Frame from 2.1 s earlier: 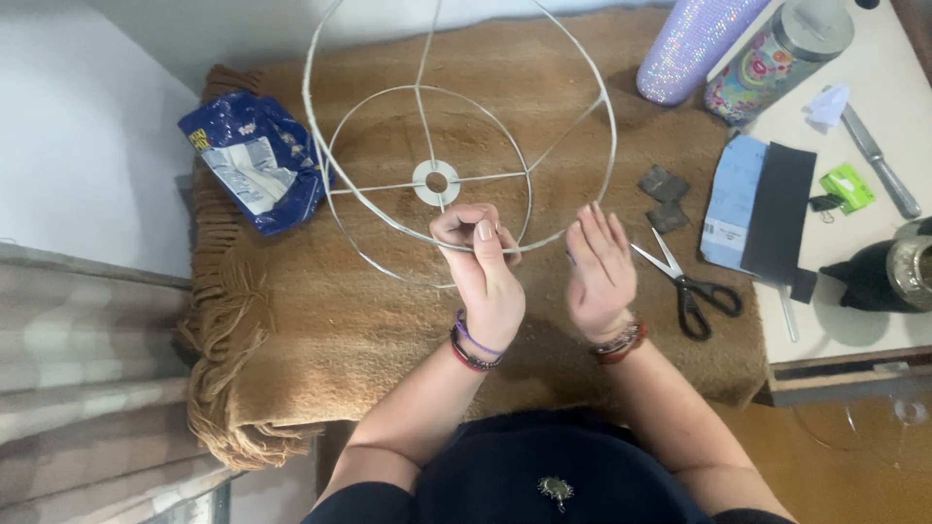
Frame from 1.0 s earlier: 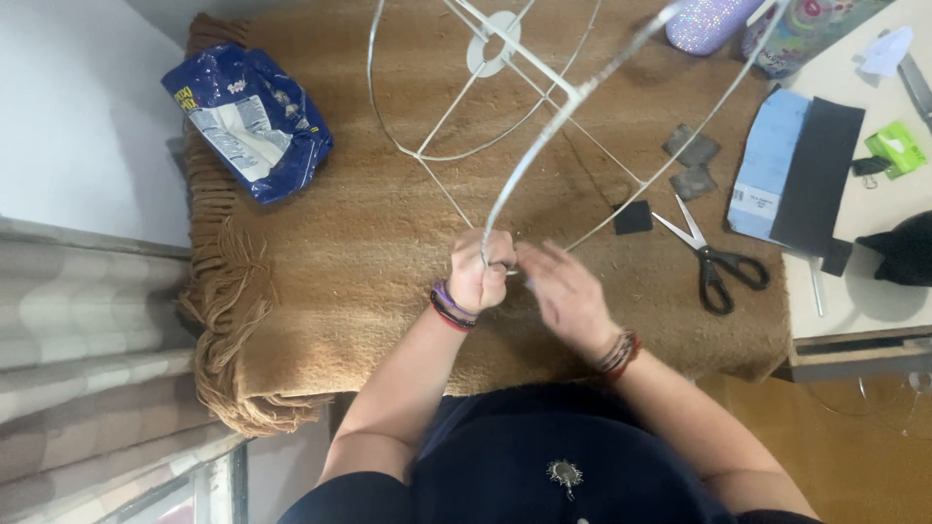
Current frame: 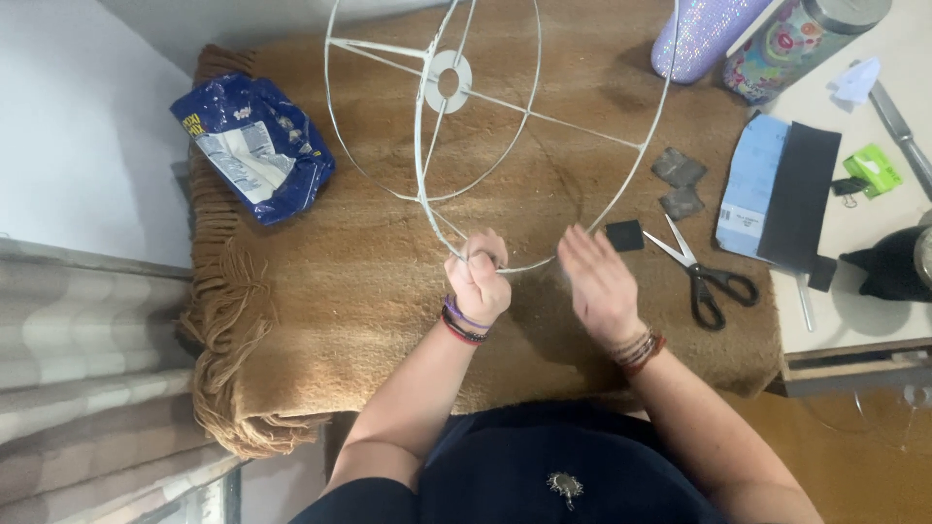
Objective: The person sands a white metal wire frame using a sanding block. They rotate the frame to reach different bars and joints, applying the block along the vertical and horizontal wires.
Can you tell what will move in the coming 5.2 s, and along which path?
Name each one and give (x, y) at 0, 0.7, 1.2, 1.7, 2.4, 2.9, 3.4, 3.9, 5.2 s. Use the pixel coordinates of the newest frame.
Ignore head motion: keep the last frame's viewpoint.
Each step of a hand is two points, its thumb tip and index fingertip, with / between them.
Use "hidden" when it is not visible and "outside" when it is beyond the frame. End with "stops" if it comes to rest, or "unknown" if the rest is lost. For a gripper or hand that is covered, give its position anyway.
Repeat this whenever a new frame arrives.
white wire lampshade frame: (492, 95) (478, 89) (509, 90) (527, 91) (516, 86) (527, 87) (536, 85) (514, 92) (502, 131)
small blue-backed sandpaper piece: (558, 282) (610, 242) hidden hidden hidden hidden hidden (623, 215) (503, 174)
left hand: (474, 253)/(500, 271) (465, 240)/(492, 262) (472, 244)/(494, 266) (483, 253)/(501, 271) (470, 241)/(494, 262) (479, 242)/(496, 268) (479, 235)/(495, 262) (393, 166)/(429, 203) (523, 232)/(494, 241)
right hand: (561, 275)/(546, 253) (611, 251)/(592, 230) (549, 271)/(534, 252) (566, 267)/(549, 251) (555, 276)/(537, 259) (621, 229)/(601, 211) (610, 254)/(583, 232) (635, 232)/(619, 211) (509, 184)/(503, 173)

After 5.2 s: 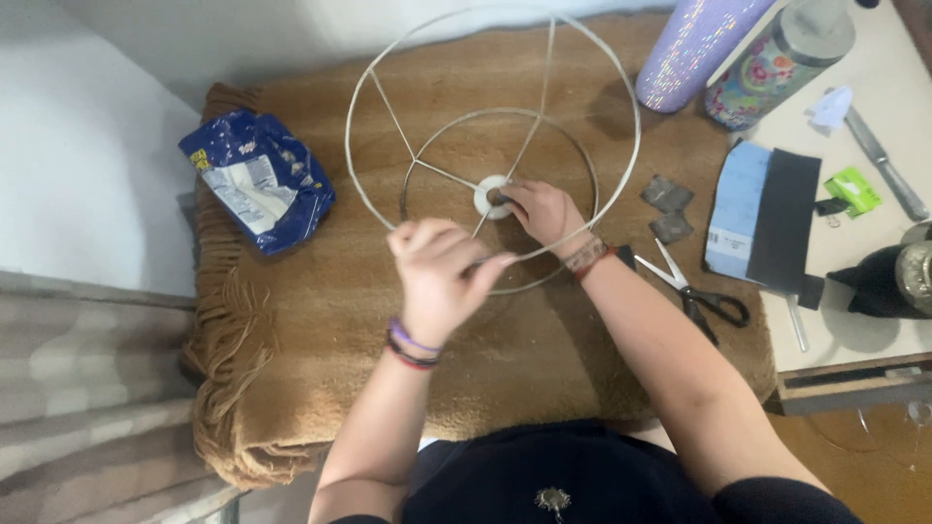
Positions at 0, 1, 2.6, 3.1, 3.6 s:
white wire lampshade frame: (495, 157) (511, 184) stops
small blue-backed sandpaper piece: (498, 196) (566, 288) (576, 279) (637, 253) (569, 279)
left hand: (516, 255)/(489, 264) (552, 305)/(542, 303) (544, 302)/(536, 300) (508, 305)/(490, 299) (541, 306)/(525, 304)
right hand: (504, 206)/(498, 196) (611, 306)/(578, 281) (647, 271)/(614, 251) (659, 265)/(637, 248) (605, 288)/(577, 275)

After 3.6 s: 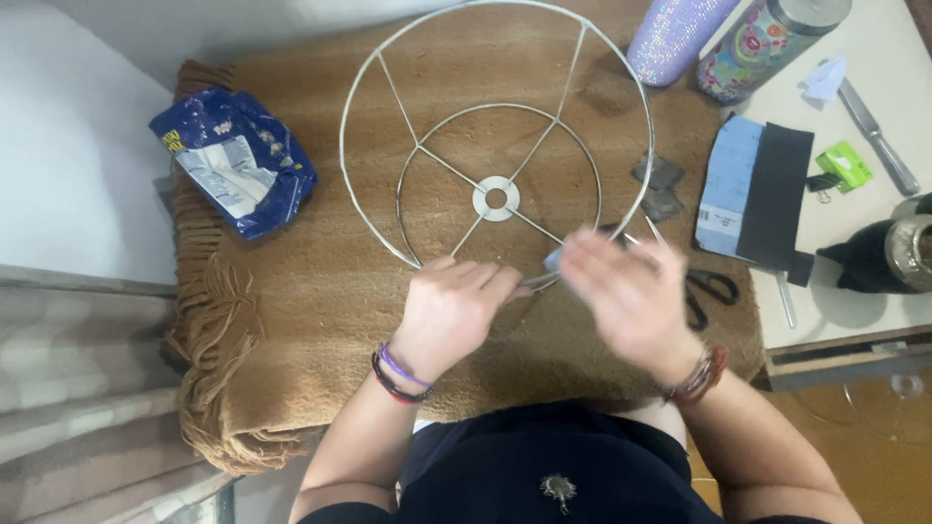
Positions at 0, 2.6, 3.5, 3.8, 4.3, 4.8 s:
white wire lampshade frame: (497, 160) (491, 153) (461, 154) (465, 150) (516, 208) (537, 251)
small blue-backed sandpaper piece: (556, 261) (683, 149) (502, 264) (508, 262) (680, 199) (642, 251)
left hand: (528, 289)/(512, 287) (486, 276)/(468, 275) (485, 272)/(475, 275) (495, 269)/(486, 267) (519, 255)/(512, 232) (440, 162)/(447, 145)
right hand: (593, 269)/(564, 256) (702, 162)/(673, 148) (545, 268)/(507, 256) (561, 252)/(525, 244) (706, 227)/(680, 209) (679, 259)/(645, 247)

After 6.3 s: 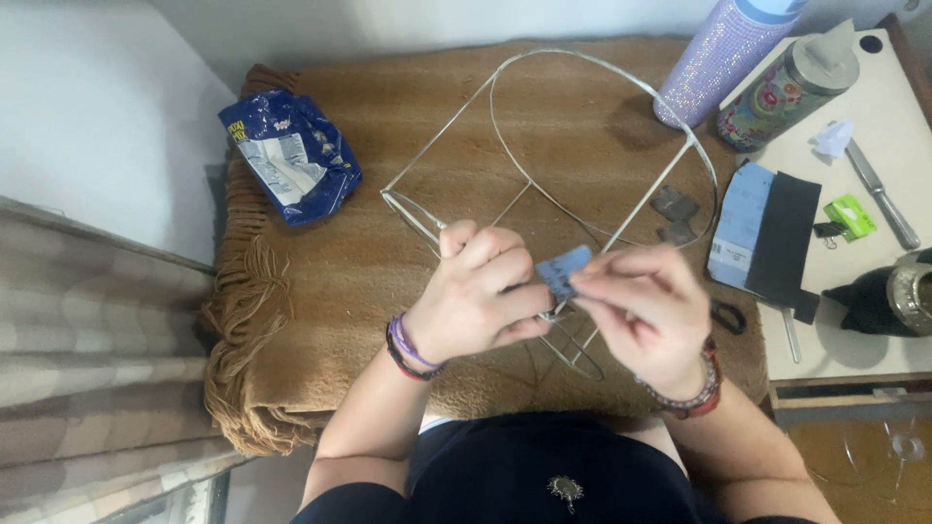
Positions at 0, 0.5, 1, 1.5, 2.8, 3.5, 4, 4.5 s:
white wire lampshade frame: (550, 204) (562, 203) (567, 197) (562, 200) (562, 194) (569, 197) stops
small blue-backed sandpaper piece: (564, 272) (614, 269) (594, 245) (644, 189) (560, 289) (590, 242) (602, 253) (697, 160)
left hand: (566, 311)/(538, 305) (568, 298)/(545, 310) (560, 289)/(546, 310) (545, 284)/(538, 304) (537, 280)/(532, 301) (565, 291)/(540, 294) stops
right hand: (583, 283)/(582, 280) (639, 277)/(610, 271) (639, 280)/(600, 252) (653, 240)/(613, 224) (601, 283)/(576, 263) (628, 280)/(593, 275) (649, 255)/(619, 234) (706, 198)/(672, 187)

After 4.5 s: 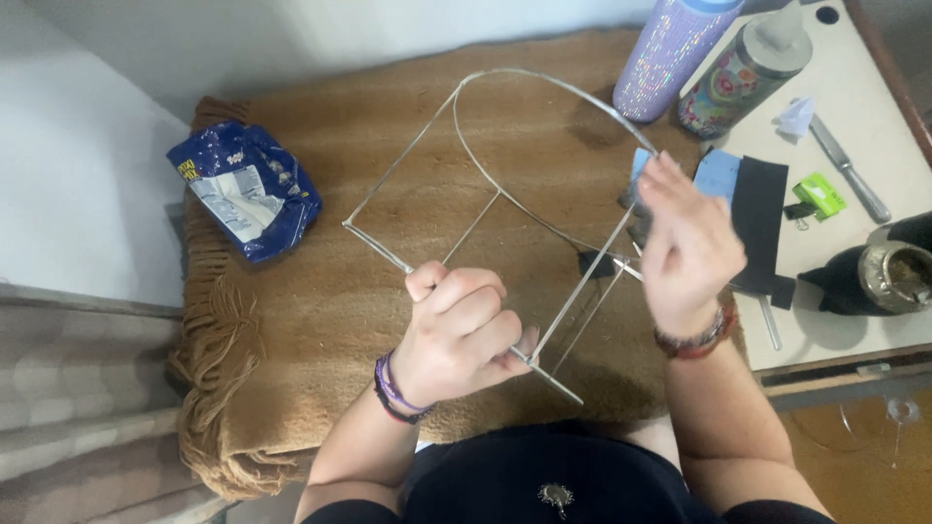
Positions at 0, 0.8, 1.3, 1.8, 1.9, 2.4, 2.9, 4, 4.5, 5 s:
small blue-backed sandpaper piece: (642, 169) (576, 246) (600, 229) (574, 294) (620, 235) (629, 261) (587, 315) (566, 335) (556, 324) (553, 325)
left hand: (521, 320)/(500, 342) (532, 342)/(482, 330) (545, 390)/(476, 346) (553, 398)/(488, 352) (554, 396)/(488, 351) (556, 403)/(488, 357) (561, 404)/(500, 356) (551, 401)/(497, 340) stops
right hand: (656, 207)/(621, 198) (596, 247)/(586, 228) (621, 224)/(609, 205) (604, 272)/(592, 253) (635, 236)/(628, 217) (634, 254)/(617, 219) (657, 286)/(589, 244) (621, 309)/(543, 267) (580, 322)/(551, 317) (569, 339)/(542, 319)

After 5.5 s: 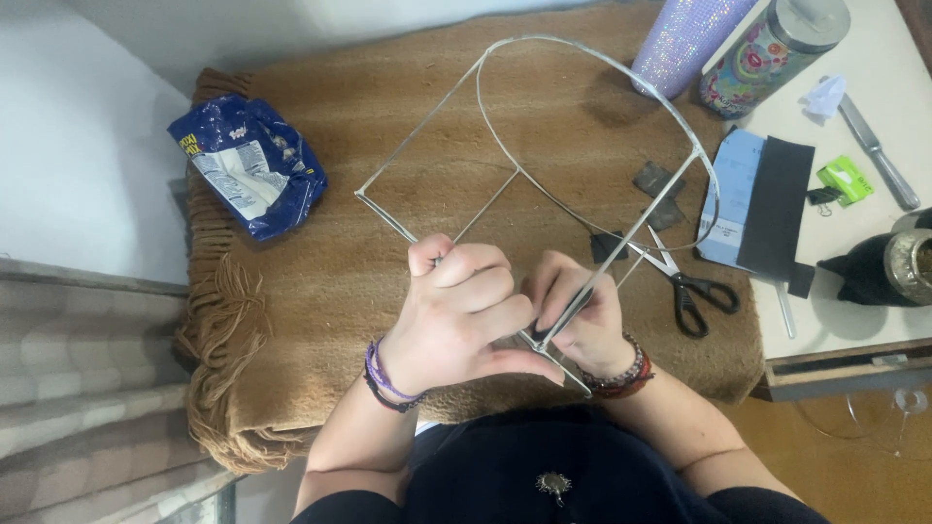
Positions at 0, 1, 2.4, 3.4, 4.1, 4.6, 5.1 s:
white wire lampshade frame: (539, 204) (538, 202) (532, 188) (533, 201) (456, 103) (509, 187) (474, 216)
small blue-backed sandpaper piece: (561, 314) (637, 221) (587, 271) (607, 281) (658, 267) (658, 278) (589, 309)
left hand: (564, 382)/(513, 320) (569, 376)/(505, 321) (577, 363)/(514, 314) (376, 216)/(347, 187) (445, 202)/(381, 216) (510, 333)/(466, 340) (436, 323)/(402, 297)
right hand: (554, 334)/(544, 327) (649, 217)/(627, 236) (553, 272)/(572, 307) (599, 276)/(591, 305) (655, 266)/(654, 260) (648, 275)/(658, 276) (587, 314)/(585, 296)

